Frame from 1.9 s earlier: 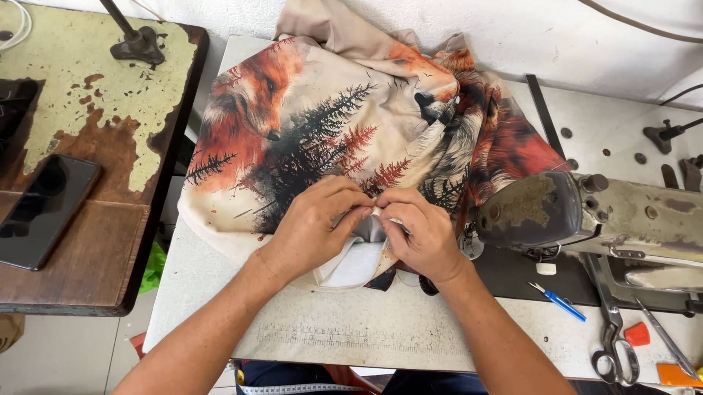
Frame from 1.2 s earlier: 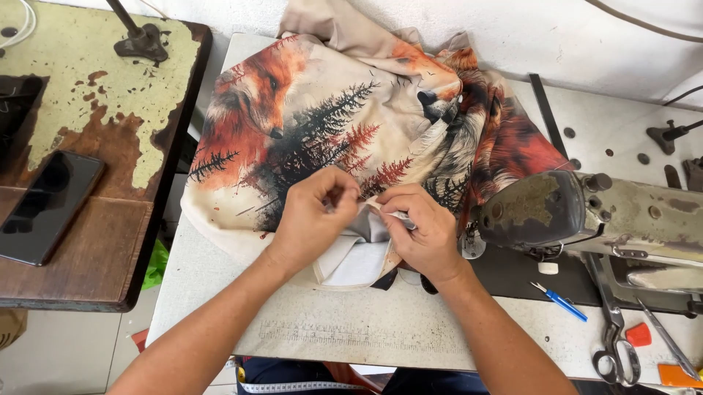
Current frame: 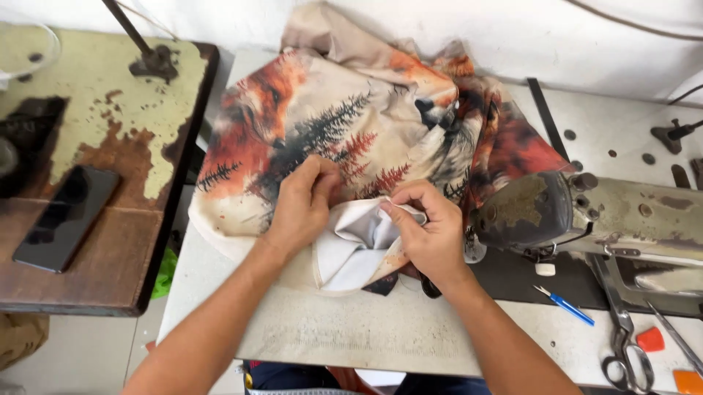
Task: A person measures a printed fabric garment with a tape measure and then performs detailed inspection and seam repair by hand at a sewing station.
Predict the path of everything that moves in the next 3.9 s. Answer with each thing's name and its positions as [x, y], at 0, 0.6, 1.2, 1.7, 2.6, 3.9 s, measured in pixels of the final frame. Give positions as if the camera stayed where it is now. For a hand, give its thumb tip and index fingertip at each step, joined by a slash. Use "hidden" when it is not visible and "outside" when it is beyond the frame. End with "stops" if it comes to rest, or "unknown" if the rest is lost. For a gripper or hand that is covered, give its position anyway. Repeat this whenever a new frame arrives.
left hand: [338, 176]/[341, 182] [367, 206]/[373, 199] [361, 201]/[365, 203] [344, 175]/[348, 177] [367, 205]/[371, 200] [371, 202]/[375, 196]
right hand: [385, 198]/[391, 196] [376, 201]/[368, 201] [380, 199]/[371, 199] [388, 201]/[379, 201] [378, 205]/[383, 213] [379, 202]/[379, 186]

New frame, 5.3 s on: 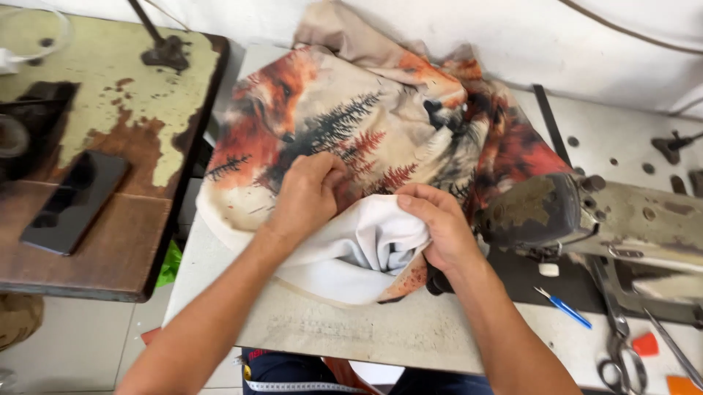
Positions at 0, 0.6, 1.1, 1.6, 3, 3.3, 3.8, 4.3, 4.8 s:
left hand: [352, 172]/[353, 183] [377, 207]/[379, 205] [372, 209]/[376, 206] [371, 215]/[365, 219] [373, 203]/[376, 199] [374, 200]/[373, 202] [368, 214]/[371, 215] [369, 206]/[374, 200] [372, 210]/[374, 206]
right hand: [398, 201]/[391, 198] [385, 207]/[383, 203] [384, 209]/[386, 217] [377, 215]/[376, 224] [383, 204]/[376, 200] [381, 204]/[376, 200] [386, 210]/[381, 205] [388, 214]/[384, 197] [384, 209]/[387, 215]

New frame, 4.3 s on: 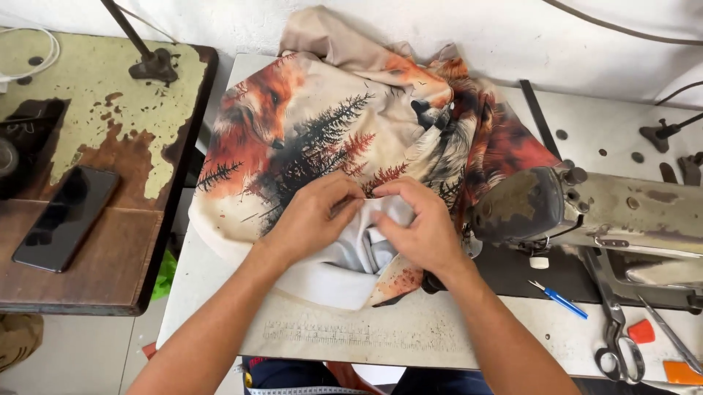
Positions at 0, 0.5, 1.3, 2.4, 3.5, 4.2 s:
left hand: [359, 205]/[364, 199] [361, 209]/[364, 205] [357, 204]/[355, 205] [364, 212]/[372, 211] [337, 183]/[337, 192] [344, 194]/[346, 193]
right hand: [378, 213]/[374, 196] [374, 208]/[377, 214] [372, 206]/[375, 214] [378, 212]/[367, 210] [388, 204]/[382, 198] [397, 207]/[386, 193]

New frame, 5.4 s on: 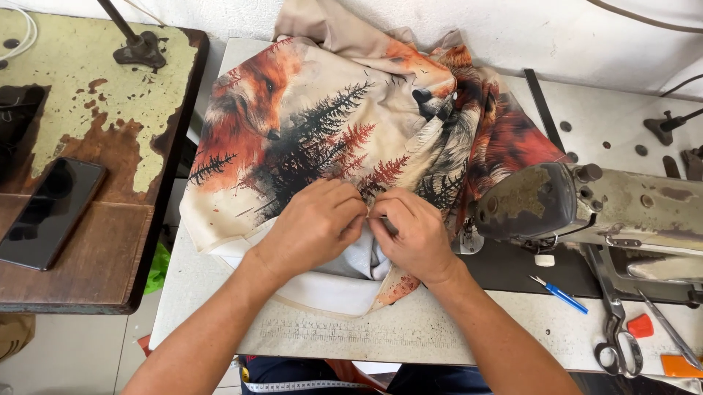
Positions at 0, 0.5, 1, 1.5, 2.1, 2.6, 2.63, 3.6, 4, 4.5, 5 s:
fox and forest print garment: [358, 147] [364, 149] [375, 168] [350, 205] [357, 205] [363, 209] [363, 210] [344, 238] [345, 241] [358, 237] [367, 219]
left hand: [364, 212]/[361, 214] [339, 204]/[341, 199] [207, 202]/[214, 193] [134, 301]/[153, 296] [357, 304]/[361, 295] [354, 319]/[358, 313] [354, 321]/[358, 314] [368, 392]/[367, 387] [377, 383]/[372, 380] [389, 394]/outside [387, 352]/[396, 339]
right hand: [368, 209]/[373, 216] [376, 210]/[378, 216] [405, 253]/[404, 238] [461, 282]/[450, 273] [470, 284]/[462, 283] [476, 296]/[469, 293] [476, 299]/[469, 295] [379, 363]/[372, 354] [379, 375]/[370, 371] [381, 381]/outside [412, 347]/[401, 338]

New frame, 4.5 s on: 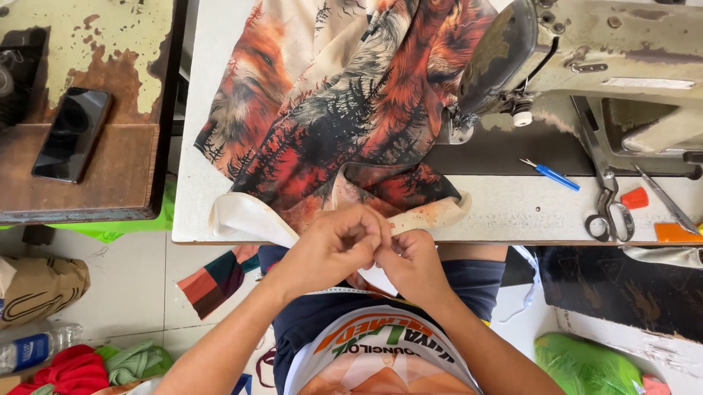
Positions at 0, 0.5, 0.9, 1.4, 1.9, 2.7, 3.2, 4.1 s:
fox and forest print garment: [336, 108] [344, 91] [345, 94] [340, 104] [339, 103] [337, 99] [339, 98] [335, 108]
left hand: [373, 239]/[372, 244] [373, 214]/[380, 202] [367, 205]/[373, 197] [361, 203]/[376, 199] [363, 198]/[378, 194] [353, 193]/[368, 196] [352, 221]/[367, 220] [355, 221]/[357, 226]
right hand: [372, 245]/[366, 261] [396, 211]/[387, 205] [391, 206]/[383, 192] [377, 209]/[370, 198] [380, 205]/[372, 196] [391, 201]/[383, 216] [376, 207]/[363, 220] [372, 236]/[367, 238]

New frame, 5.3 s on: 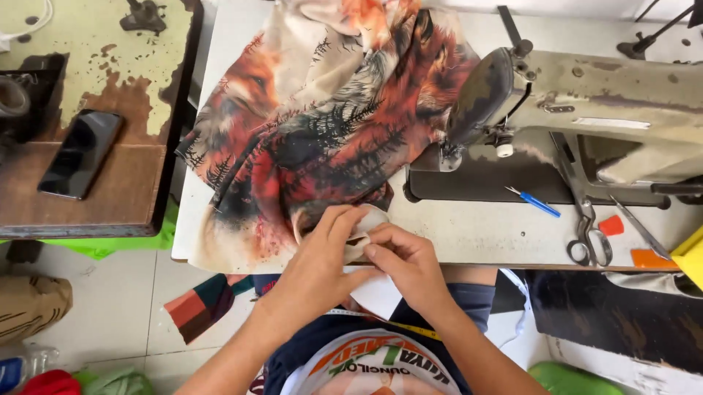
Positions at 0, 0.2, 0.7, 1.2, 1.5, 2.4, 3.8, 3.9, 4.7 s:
fox and forest print garment: [330, 123] [329, 129] [326, 127] [322, 133] [321, 135] [320, 134] [326, 138] stops
left hand: [373, 277]/[367, 213] [325, 236]/[341, 221] [309, 242]/[329, 209] [331, 222]/[341, 215] [342, 221]/[354, 214] [344, 220]/[354, 214] [342, 286]/[359, 280] [352, 291]/[360, 279] [356, 261]/[356, 259]
right hand: [369, 247]/[363, 249] [368, 231]/[367, 202] [404, 192]/[398, 201] [400, 198]/[391, 178] [354, 223]/[352, 212] [359, 219]/[355, 221] [368, 271]/[366, 281] [367, 275]/[366, 286] [368, 282]/[369, 288]

